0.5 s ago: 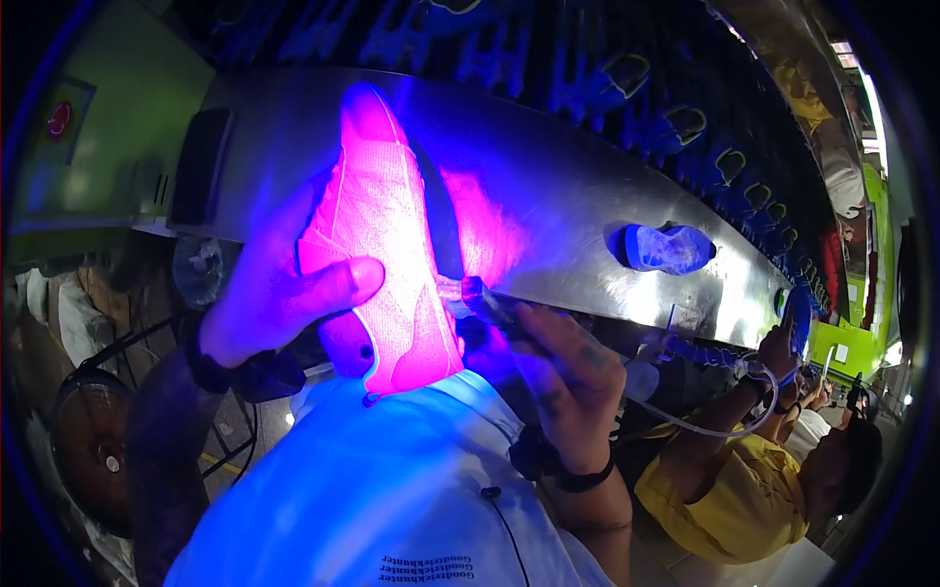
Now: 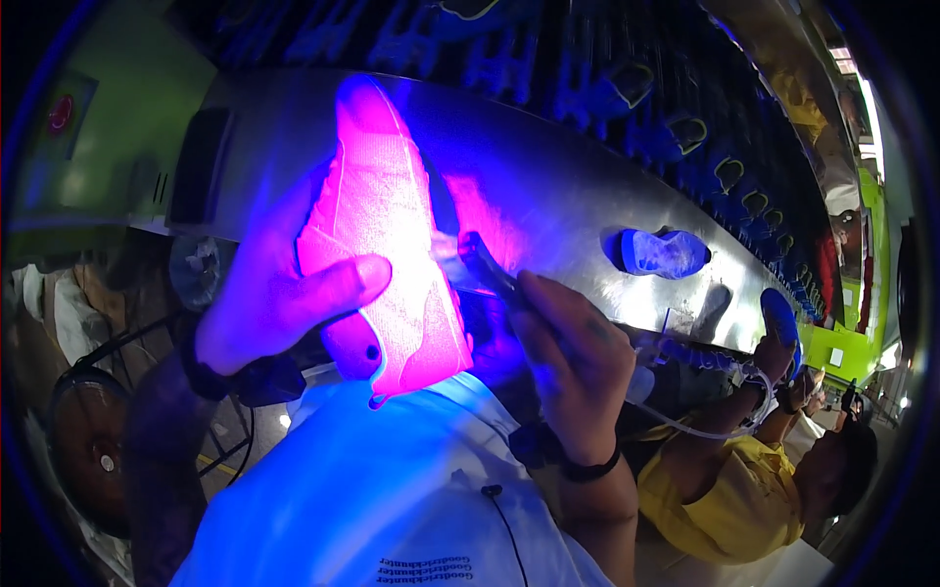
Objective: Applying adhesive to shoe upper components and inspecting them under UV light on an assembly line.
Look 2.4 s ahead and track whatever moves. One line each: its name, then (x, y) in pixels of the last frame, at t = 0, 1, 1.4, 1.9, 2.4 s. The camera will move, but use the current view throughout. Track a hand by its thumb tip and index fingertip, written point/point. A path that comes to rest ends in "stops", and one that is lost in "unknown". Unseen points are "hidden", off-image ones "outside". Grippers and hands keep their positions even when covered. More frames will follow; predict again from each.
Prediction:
pink knit shoe upper: (385, 249) (376, 267) (379, 282) (361, 295) (430, 192)
adhesive brush with hose: (489, 271) (514, 258) (500, 286) (486, 292) (549, 232)
left hand: (379, 269)/(370, 164) (338, 290)/(316, 199) (346, 351)/(339, 248) (328, 308)/(398, 330) (392, 148)/(441, 152)
right hand: (524, 317)/(527, 272) (576, 293)/(576, 253) (575, 310)/(578, 284) (540, 332)/(537, 294) (548, 257)/(556, 234)

